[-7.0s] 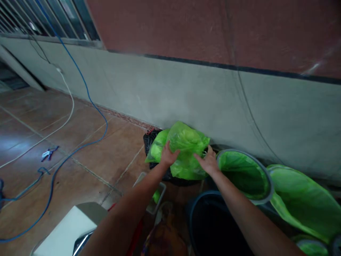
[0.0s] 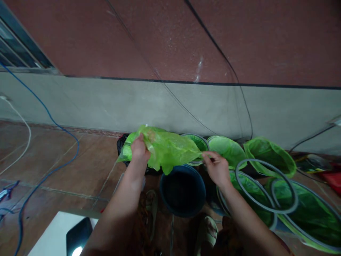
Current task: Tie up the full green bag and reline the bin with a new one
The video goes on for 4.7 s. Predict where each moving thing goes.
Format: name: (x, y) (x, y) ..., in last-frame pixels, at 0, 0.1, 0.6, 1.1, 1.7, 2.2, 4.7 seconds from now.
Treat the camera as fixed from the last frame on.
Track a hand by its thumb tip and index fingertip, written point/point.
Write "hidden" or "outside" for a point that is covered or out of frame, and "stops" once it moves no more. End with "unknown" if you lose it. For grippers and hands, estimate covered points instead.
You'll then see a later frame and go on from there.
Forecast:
new green bin liner: (168, 149) (171, 150) (187, 157) (192, 157) (196, 158) (187, 177) (194, 163)
right hand: (203, 154)/(202, 155) (214, 150)/(213, 152) (242, 150)/(247, 154) (246, 149)/(252, 159) (256, 149)/(255, 151) (189, 162)/(189, 153) unknown

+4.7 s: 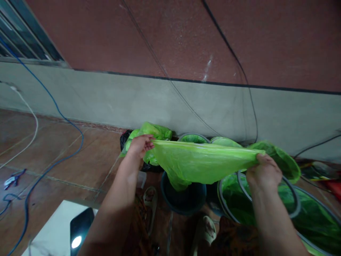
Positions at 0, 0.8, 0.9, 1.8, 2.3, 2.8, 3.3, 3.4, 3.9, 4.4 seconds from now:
new green bin liner: (197, 161) (194, 171) (192, 169) (181, 155) (183, 163) (173, 154) (164, 155) (168, 152) (185, 152) (193, 156)
left hand: (150, 141)/(152, 136) (205, 159)/(202, 156) (197, 151)/(191, 156) (140, 131)/(138, 128) (199, 155)/(202, 151) (171, 128)/(169, 131) (159, 123)/(156, 128) (161, 124)/(159, 127) (183, 141)/(183, 141) (186, 145)/(181, 135)

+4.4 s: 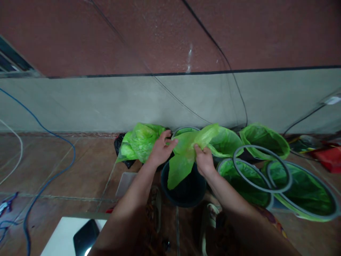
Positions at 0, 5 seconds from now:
new green bin liner: (188, 151) (189, 185)
left hand: (178, 141)/(172, 131) (177, 167)/(177, 168)
right hand: (194, 144)/(193, 147) (201, 174)/(201, 175)

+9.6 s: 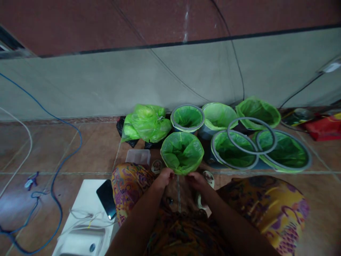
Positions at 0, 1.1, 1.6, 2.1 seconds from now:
right hand: (186, 175)/(189, 173) (198, 165)/(200, 167) unknown

